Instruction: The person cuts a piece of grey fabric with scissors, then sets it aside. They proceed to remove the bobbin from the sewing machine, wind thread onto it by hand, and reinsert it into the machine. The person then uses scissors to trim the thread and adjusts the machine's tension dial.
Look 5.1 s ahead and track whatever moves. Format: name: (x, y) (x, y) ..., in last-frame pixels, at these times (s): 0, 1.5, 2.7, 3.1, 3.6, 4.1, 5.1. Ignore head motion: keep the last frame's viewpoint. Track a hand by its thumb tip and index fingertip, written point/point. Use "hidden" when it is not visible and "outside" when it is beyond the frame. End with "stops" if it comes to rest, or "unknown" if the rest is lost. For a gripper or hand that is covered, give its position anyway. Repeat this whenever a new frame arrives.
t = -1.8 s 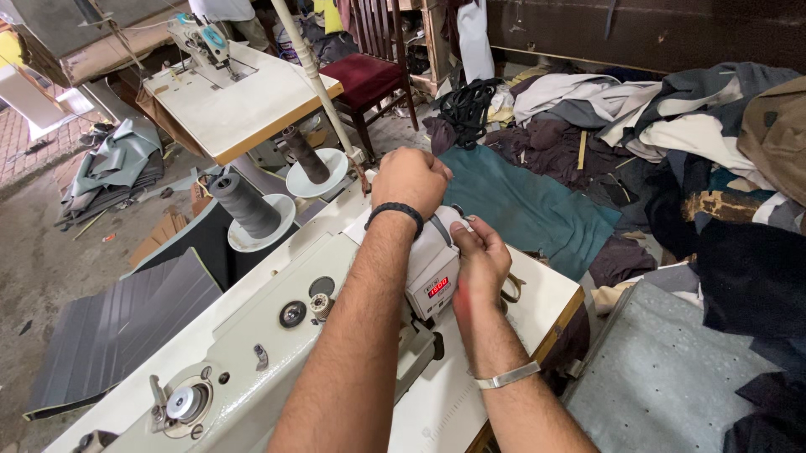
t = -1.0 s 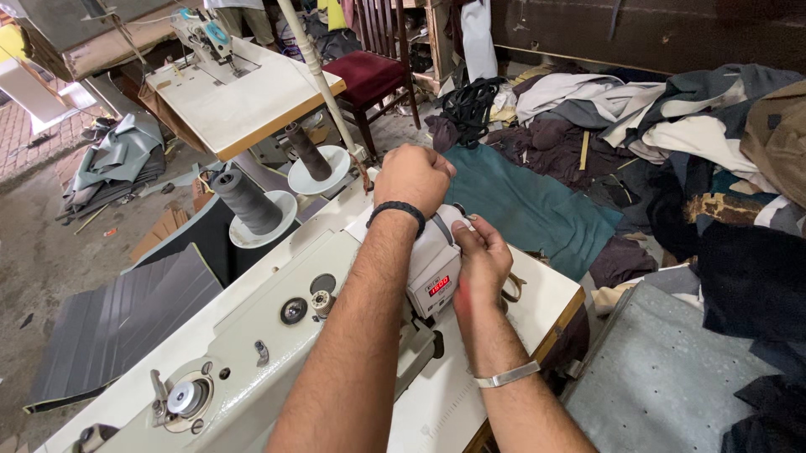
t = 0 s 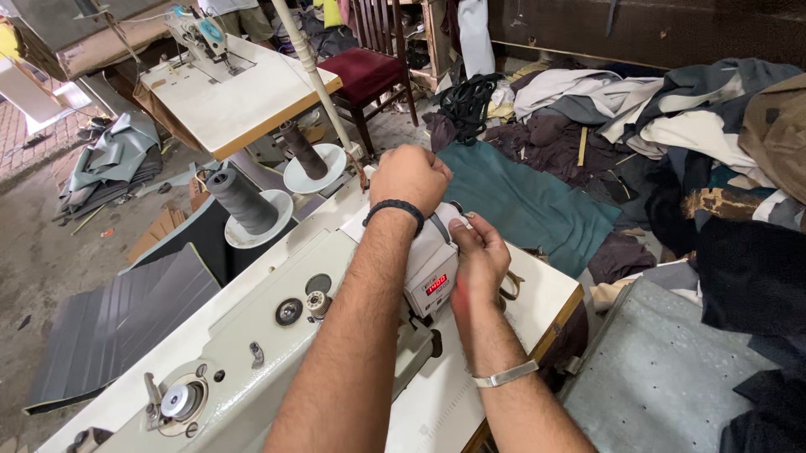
metal bobbin with dark thread: (456, 209) (456, 210) (474, 194) (454, 283) outside outside outside
left hand: (446, 173)/(441, 175) (444, 175)/(445, 178) (432, 167)/(437, 171) (353, 247)/(352, 237) outside outside outside
right hand: (456, 224)/(467, 216) (456, 224)/(468, 217) (477, 195)/(466, 189) (456, 305)/(444, 270) outside outside outside

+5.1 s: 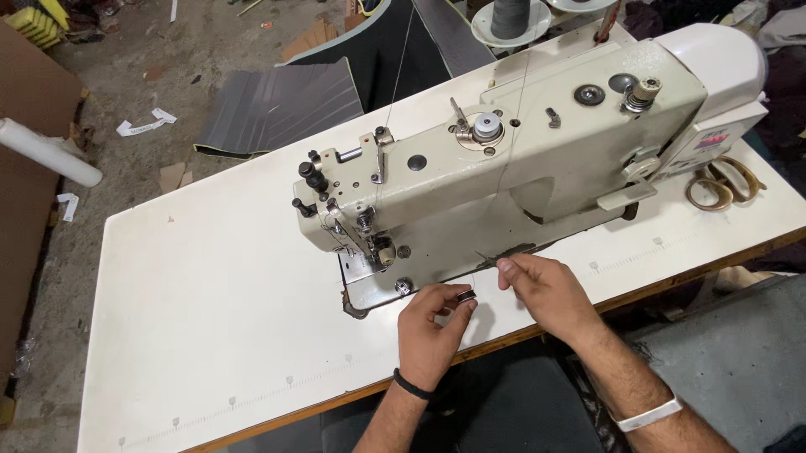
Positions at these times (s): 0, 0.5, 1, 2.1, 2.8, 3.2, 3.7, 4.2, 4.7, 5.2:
metal bobbin with dark thread: (465, 297) (467, 279) (482, 127) stops
silver metal bobbin: (486, 125) (486, 125) (572, 9) (522, 260) (479, 272) (502, 277) (514, 273) (500, 269) (503, 269) (505, 276)
purple thread snips: (494, 263) (556, 179) outside (609, 237) (592, 260) stops
left hand: (471, 303)/(466, 291) (470, 288)/(469, 269) (479, 137)/(477, 109) (536, 273)/(526, 244) (484, 286)/(476, 265) (505, 296)/(504, 268) (519, 289)/(516, 261) (506, 284)/(500, 258) (507, 291)/(503, 253) (503, 289)/(498, 265)
right hand: (504, 264)/(508, 293) (510, 199)/(523, 161) (559, 20)/(566, 2) (531, 257)/(515, 254) (549, 225)/(560, 205) (533, 219)/(527, 220) (549, 248)/(539, 228) (535, 267)/(531, 259) (526, 275)/(519, 270) (519, 294)/(514, 284)

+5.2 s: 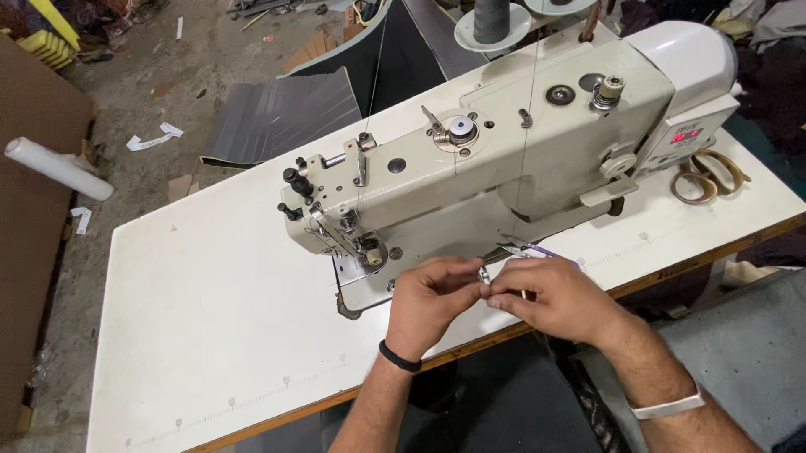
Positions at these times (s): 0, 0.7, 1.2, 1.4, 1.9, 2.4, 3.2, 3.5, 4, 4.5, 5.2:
silver metal bobbin: (484, 274) (489, 288) (475, 279) (479, 275) (491, 291) (503, 292) (633, 229) (700, 196) hidden hidden (488, 296)
left hand: (481, 287)/(477, 264) (487, 304)/(489, 284) (475, 290)/(474, 272) (476, 289)/(476, 267) (488, 302)/(490, 278) (498, 306)/(501, 284) (596, 260)/(616, 228) (690, 223)/(697, 188) (668, 147)/(670, 143) (543, 285)/(520, 236) (491, 307)/(488, 288)
right hand: (498, 291)/(493, 282) (498, 278)/(496, 272) (496, 283)/(491, 275) (493, 295)/(487, 285) (499, 298)/(498, 291) (510, 283)/(508, 275) (593, 258)/(596, 228) (726, 200)/(725, 175) (653, 223)/(639, 217) (612, 228)/(593, 213) (546, 261)/(542, 246)

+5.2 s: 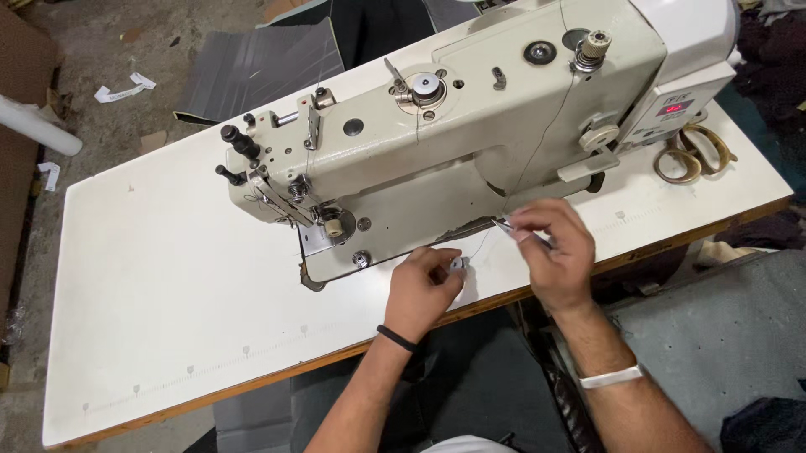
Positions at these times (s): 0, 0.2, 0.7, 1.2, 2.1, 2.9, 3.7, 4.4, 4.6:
silver metal bobbin: (458, 264) (462, 268) (470, 268) (484, 267) (505, 277) (606, 239) (680, 134) (728, 66) (729, 62)
left hand: (460, 276)/(460, 256) (459, 283)/(459, 263) (463, 283)/(465, 259) (483, 282)/(480, 259) (499, 286)/(500, 263) (642, 278)/(678, 178) outside outside outside
right hand: (518, 231)/(514, 215) (488, 266)/(472, 250) (480, 295)/(475, 286) (504, 291)/(501, 285) (519, 286)/(518, 279) (626, 243)/(625, 224) (739, 30)/(744, 19) (718, 70)/(723, 75) (723, 68)/(729, 73)

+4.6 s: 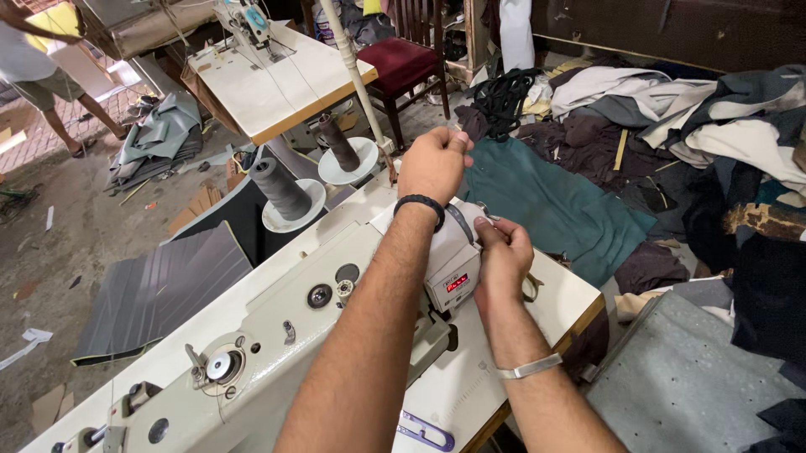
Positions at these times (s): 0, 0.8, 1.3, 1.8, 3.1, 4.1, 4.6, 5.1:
left hand: (463, 132)/(467, 147) (475, 157)/(470, 162) (481, 168)/(471, 174) (471, 173)/(470, 178) (471, 174)/(464, 174) (471, 171)/(467, 173) (468, 164)/(468, 170) (465, 159)/(468, 163)

